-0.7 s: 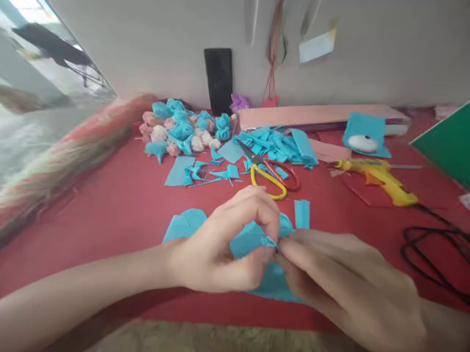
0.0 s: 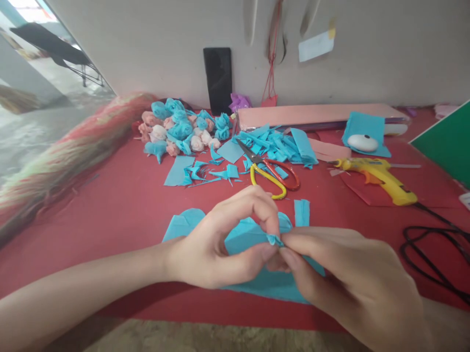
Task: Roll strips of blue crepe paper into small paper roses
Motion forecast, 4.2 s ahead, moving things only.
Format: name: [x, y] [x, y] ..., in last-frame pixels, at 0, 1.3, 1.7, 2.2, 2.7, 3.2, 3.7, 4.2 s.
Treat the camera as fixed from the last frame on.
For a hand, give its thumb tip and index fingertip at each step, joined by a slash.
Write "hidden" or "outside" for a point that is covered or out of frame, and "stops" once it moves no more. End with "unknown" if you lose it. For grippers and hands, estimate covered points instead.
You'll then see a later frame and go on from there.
small blue crepe paper rosebud: [275, 241] [276, 233] hidden hidden hidden hidden [265, 260] [262, 258]
left hand: [276, 250]/[276, 246] [279, 238]/[276, 239] [273, 253]/[289, 261] [278, 253]/[266, 257] [270, 258]/[262, 263] [282, 261]/[271, 262] [267, 249]/[261, 259] [272, 242]/[262, 255]
right hand: [283, 242]/[274, 258] [280, 230]/[273, 248] [294, 229]/[270, 250] [290, 235]/[266, 264] [290, 235]/[265, 258] [288, 237]/[266, 259] [280, 239]/[261, 254] [283, 241]/[262, 251]

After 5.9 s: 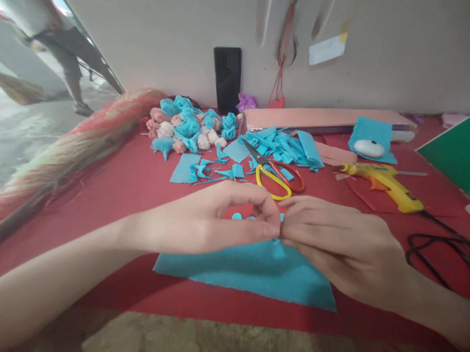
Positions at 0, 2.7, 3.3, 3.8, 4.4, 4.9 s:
small blue crepe paper rosebud: [278, 249] hidden [255, 266] [257, 243] [260, 264] [250, 205]
blue crepe paper petal: hidden [235, 220] [236, 211] [236, 209] [244, 230] [227, 205]
blue crepe paper petal: hidden [238, 221] [239, 216] [237, 215] [248, 239] [250, 213]
left hand: [281, 229]/[275, 241] [232, 214]/[234, 219] [227, 206]/[229, 209] [237, 209]/[227, 206] [248, 232]/[244, 224] [230, 208]/[228, 210]

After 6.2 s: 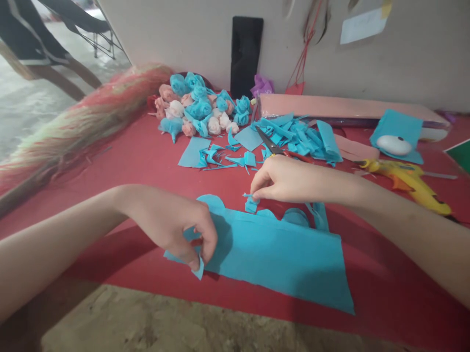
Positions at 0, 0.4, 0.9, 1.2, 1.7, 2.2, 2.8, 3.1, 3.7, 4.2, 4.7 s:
small blue crepe paper rosebud: [248, 196] [249, 196] [251, 194] [244, 205] [251, 193] [248, 196] [243, 194] [248, 191] [246, 209] [263, 192] [250, 207]
blue crepe paper petal: [198, 268] [197, 270] [197, 270] [197, 270] [197, 270] [197, 270] [198, 269] [198, 270] [197, 270] [213, 262] [189, 304]
left hand: [193, 272]/[198, 276] [192, 275]/[196, 282] [194, 275]/[196, 284] [193, 275]/[196, 285] [194, 275]/[196, 284] [193, 275]/[196, 287] [192, 276]/[196, 284] [193, 274]/[196, 282] [195, 274]/[199, 287] [208, 270]/[212, 286] [182, 315]/[187, 324]
right hand: [255, 200]/[255, 207] [257, 198]/[256, 206] [258, 198]/[259, 208] [254, 206]/[253, 217] [262, 198]/[262, 207] [256, 201]/[253, 210] [250, 201]/[249, 207] [254, 197]/[253, 204] [253, 213]/[251, 221] [268, 195]/[262, 206] [258, 211]/[253, 220]

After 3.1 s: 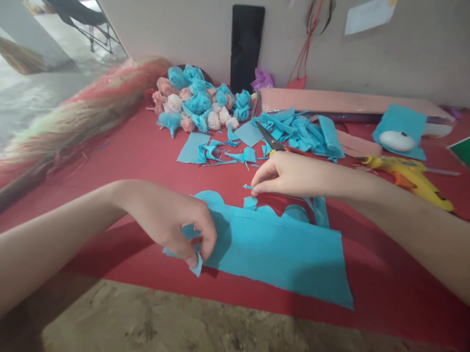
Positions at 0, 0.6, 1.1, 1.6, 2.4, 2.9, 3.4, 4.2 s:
small blue crepe paper rosebud: [248, 187] [246, 205] [263, 187] [250, 203] [258, 195] [352, 187] [407, 171] [360, 170]
blue crepe paper petal: [197, 265] [196, 265] [212, 257] [188, 299] [208, 289] [309, 144] [348, 154] [345, 169]
left hand: [193, 269]/[195, 278] [194, 270]/[198, 282] [207, 266]/[212, 281] [181, 309]/[187, 319] [209, 299]/[207, 306] [310, 154]/[324, 151] [339, 155]/[364, 147] unknown
right hand: [254, 193]/[253, 200] [253, 209]/[251, 217] [269, 190]/[262, 201] [258, 207]/[253, 216] [264, 199]/[259, 211] unknown

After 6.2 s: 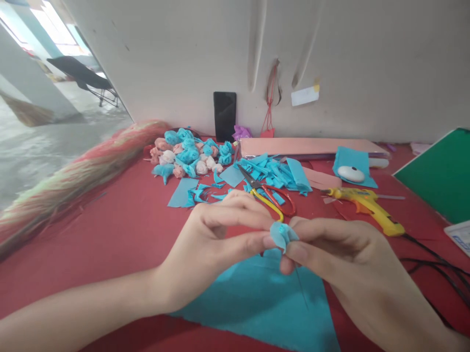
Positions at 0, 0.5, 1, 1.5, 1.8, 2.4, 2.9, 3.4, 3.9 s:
small blue crepe paper rosebud: [286, 233] [287, 227] [285, 229] [284, 241] [281, 241] [277, 241] [271, 244] [264, 259] [265, 260]
blue crepe paper petal: [281, 237] [284, 231] [282, 233] [281, 247] [281, 247] [281, 245] [275, 247] hidden hidden
left hand: [282, 238]/[292, 245] [278, 240]/[300, 254] [293, 234]/[298, 224] [290, 253]/[306, 268] [287, 248]/[295, 267] [280, 249]/[280, 259] [270, 248]/[273, 253] [258, 260]/[272, 266] [257, 264]/[271, 266]
right hand: [276, 248]/[284, 266] [277, 238]/[282, 256] [273, 243]/[281, 265] [275, 258]/[282, 267] [269, 257]/[274, 258] [279, 241]/[283, 265] [282, 247]/[281, 263] [284, 245]/[272, 262] [288, 254]/[273, 263]

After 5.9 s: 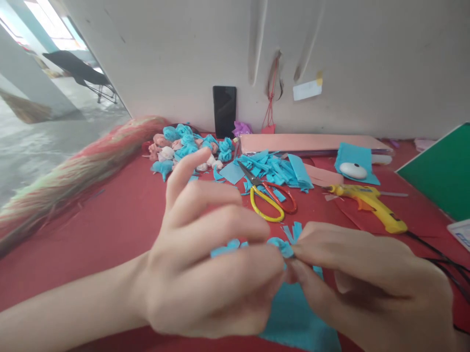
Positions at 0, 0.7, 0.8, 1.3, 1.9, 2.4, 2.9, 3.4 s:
small blue crepe paper rosebud: [282, 248] [282, 259] [280, 262] [282, 268] [283, 272] [283, 280] [282, 267] [290, 265]
left hand: [263, 240]/[274, 254] [275, 254]/[275, 263] [274, 256]/[274, 265] [269, 262]/[273, 271] [288, 254]/[284, 269] [287, 267]/[283, 279] [285, 248]/[285, 265] [285, 259]/[281, 267]
right hand: [285, 248]/[282, 278] [279, 249]/[281, 276] [279, 252]/[279, 276] [274, 256]/[271, 278] [274, 259]/[276, 287] [275, 269]/[275, 294] [277, 264]/[278, 289] [295, 261]/[270, 279]

